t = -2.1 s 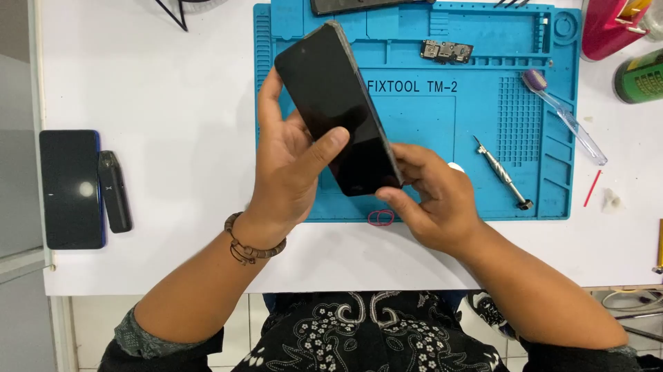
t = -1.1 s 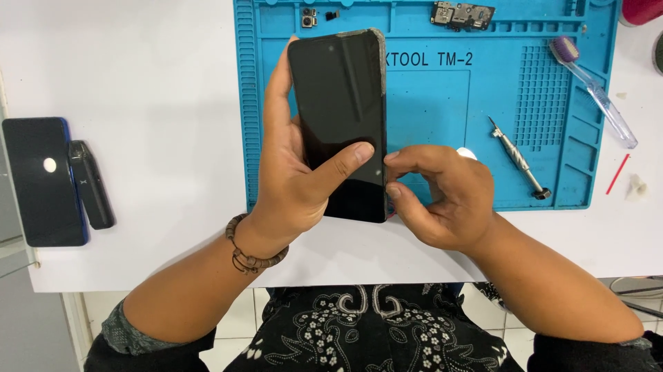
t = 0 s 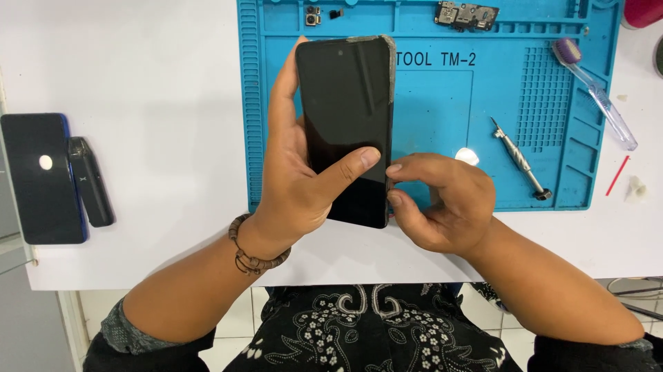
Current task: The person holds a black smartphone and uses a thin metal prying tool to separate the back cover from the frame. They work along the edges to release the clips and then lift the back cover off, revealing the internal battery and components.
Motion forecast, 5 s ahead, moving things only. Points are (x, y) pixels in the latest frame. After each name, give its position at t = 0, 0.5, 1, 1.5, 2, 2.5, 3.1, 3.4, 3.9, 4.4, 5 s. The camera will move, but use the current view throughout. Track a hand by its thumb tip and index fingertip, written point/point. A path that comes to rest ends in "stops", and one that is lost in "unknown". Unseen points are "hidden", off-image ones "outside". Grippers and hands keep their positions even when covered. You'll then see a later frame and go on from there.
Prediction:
black smartphone: (347, 129) (345, 131) (342, 126) (362, 132) (335, 137) (355, 127) (329, 130) (317, 122) (325, 124) (332, 123) (326, 118)
left hand: (371, 151)/(303, 44) (370, 150)/(304, 45) (363, 142)/(295, 46) (373, 142)/(323, 45) (340, 144)/(290, 59) (380, 136)/(313, 35) (354, 141)/(277, 43) (345, 138)/(255, 37) (367, 164)/(271, 57) (376, 154)/(307, 68) (358, 138)/(297, 57)
right hand: (396, 189)/(397, 172) (393, 195)/(395, 170) (379, 197)/(384, 183) (390, 199)/(401, 181) (369, 199)/(383, 178) (397, 200)/(406, 172) (379, 203)/(381, 193) (406, 187)/(403, 137) (390, 179)/(346, 195) (387, 168)/(356, 123) (383, 178)/(355, 127)

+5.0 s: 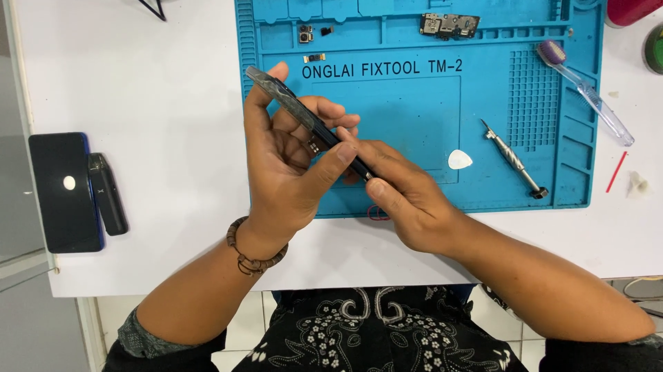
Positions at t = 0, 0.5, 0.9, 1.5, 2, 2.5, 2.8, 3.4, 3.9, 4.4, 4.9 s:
left hand: (347, 146)/(286, 73) (357, 154)/(297, 78) (355, 152)/(294, 75) (341, 141)/(291, 70) (353, 151)/(297, 73) (359, 155)/(295, 75) (351, 147)/(293, 72) (351, 153)/(292, 69) (344, 151)/(285, 68) (345, 150)/(287, 72) (339, 145)/(285, 68)
right hand: (372, 184)/(345, 136) (375, 180)/(348, 134) (393, 179)/(346, 136) (384, 179)/(350, 140) (372, 188)/(345, 143) (369, 188)/(344, 152) (369, 191)/(352, 142) (374, 189)/(348, 144) (391, 197)/(347, 144) (370, 193)/(349, 143) (383, 186)/(350, 139)

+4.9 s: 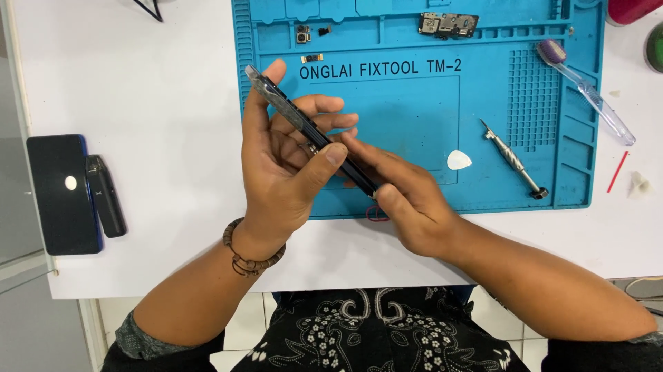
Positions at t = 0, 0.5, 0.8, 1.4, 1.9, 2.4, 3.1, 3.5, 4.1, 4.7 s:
black smartphone: (314, 133) (312, 134) (306, 133) (310, 133) (310, 132) (305, 133) (302, 132) (287, 128) (269, 111) (285, 103)
left hand: (337, 147)/(283, 69) (338, 149)/(282, 64) (330, 147)/(277, 64) (334, 144)/(276, 70) (328, 144)/(274, 67) (323, 137)/(271, 60) (319, 137)/(268, 61) (291, 128)/(263, 50) (263, 104)/(251, 47) (287, 97)/(256, 40)
right hand: (381, 188)/(349, 140) (371, 199)/(347, 147) (377, 201)/(352, 142) (369, 198)/(351, 146) (370, 191)/(356, 128) (373, 203)/(350, 144) (370, 203)/(359, 129) (369, 212)/(362, 129) (449, 146)/(446, 191) (291, 314)/(326, 292)

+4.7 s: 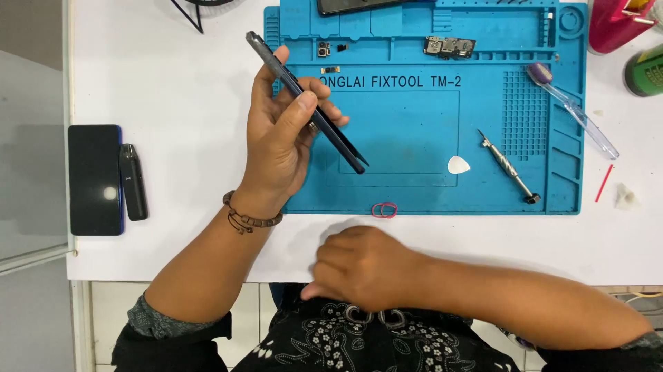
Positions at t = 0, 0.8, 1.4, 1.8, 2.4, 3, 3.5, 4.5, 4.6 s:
black smartphone: (308, 103) (307, 116) (338, 152) (338, 159) (344, 128) (353, 138) (352, 140) (350, 134) (349, 134)
left hand: (311, 97)/(287, 50) (310, 128)/(286, 37) (295, 145)/(330, 99) (297, 152)/(330, 94) (349, 156)/(309, 50) (372, 182)/(331, 67) (368, 183)/(333, 66) stops
right hand: (301, 297)/(334, 279) (370, 199)/(381, 99) (381, 172)/(395, 174) (409, 183)/(360, 127) (391, 188)/(396, 108) (378, 192)/(378, 117) (376, 197)/(378, 126) stops

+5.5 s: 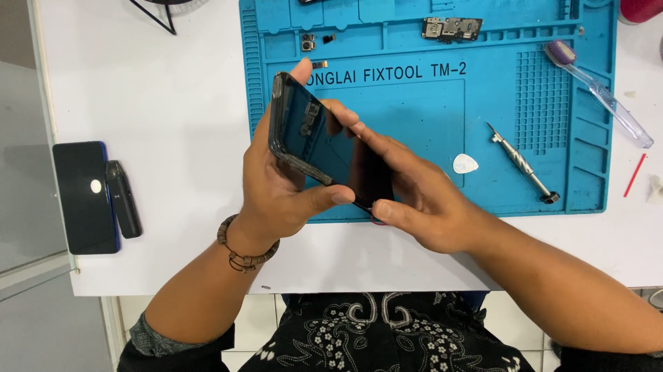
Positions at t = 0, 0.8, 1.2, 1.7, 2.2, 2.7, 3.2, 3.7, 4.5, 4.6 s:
black smartphone: (329, 145) (328, 144) (326, 145) (318, 138) (325, 139) (318, 135) stops
left hand: (347, 194)/(301, 70) (346, 188)/(299, 68) (347, 183)/(297, 68) (332, 182)/(291, 62) (357, 185)/(297, 64) (352, 165)/(288, 62) (355, 173)/(291, 66) (348, 179)/(287, 61) stops
right hand: (378, 205)/(360, 128) (374, 216)/(357, 126) (370, 194)/(360, 130) (380, 203)/(358, 131) (365, 203)/(358, 130) (368, 198)/(357, 134) (373, 187)/(355, 130) (371, 206)/(358, 133) (366, 203)/(357, 132) (366, 207)/(357, 133)

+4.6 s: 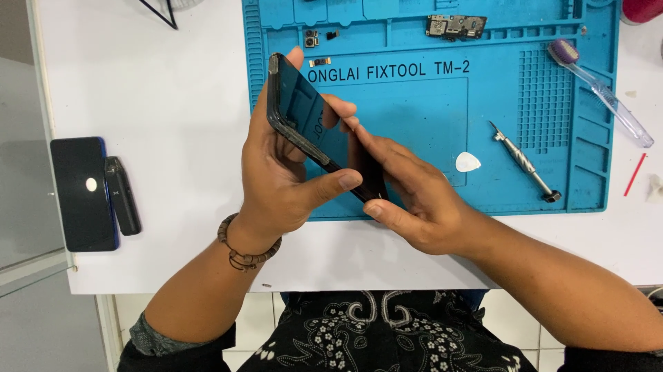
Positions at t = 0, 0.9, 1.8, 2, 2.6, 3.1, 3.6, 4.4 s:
black smartphone: (323, 132) (321, 128) (315, 126) (314, 127) (308, 127) (314, 126) (302, 123) (303, 123)
left hand: (355, 173)/(292, 56) (353, 165)/(288, 53) (342, 164)/(287, 54) (340, 169)/(288, 51) (332, 164)/(279, 50) (341, 166)/(283, 51) (327, 157)/(273, 46) (322, 152)/(281, 49)
right hand: (371, 203)/(362, 129) (372, 200)/(362, 129) (367, 204)/(361, 130) (366, 209)/(363, 131) (398, 225)/(365, 125) (368, 206)/(366, 128) (365, 214)/(364, 130) (365, 216)/(367, 126)

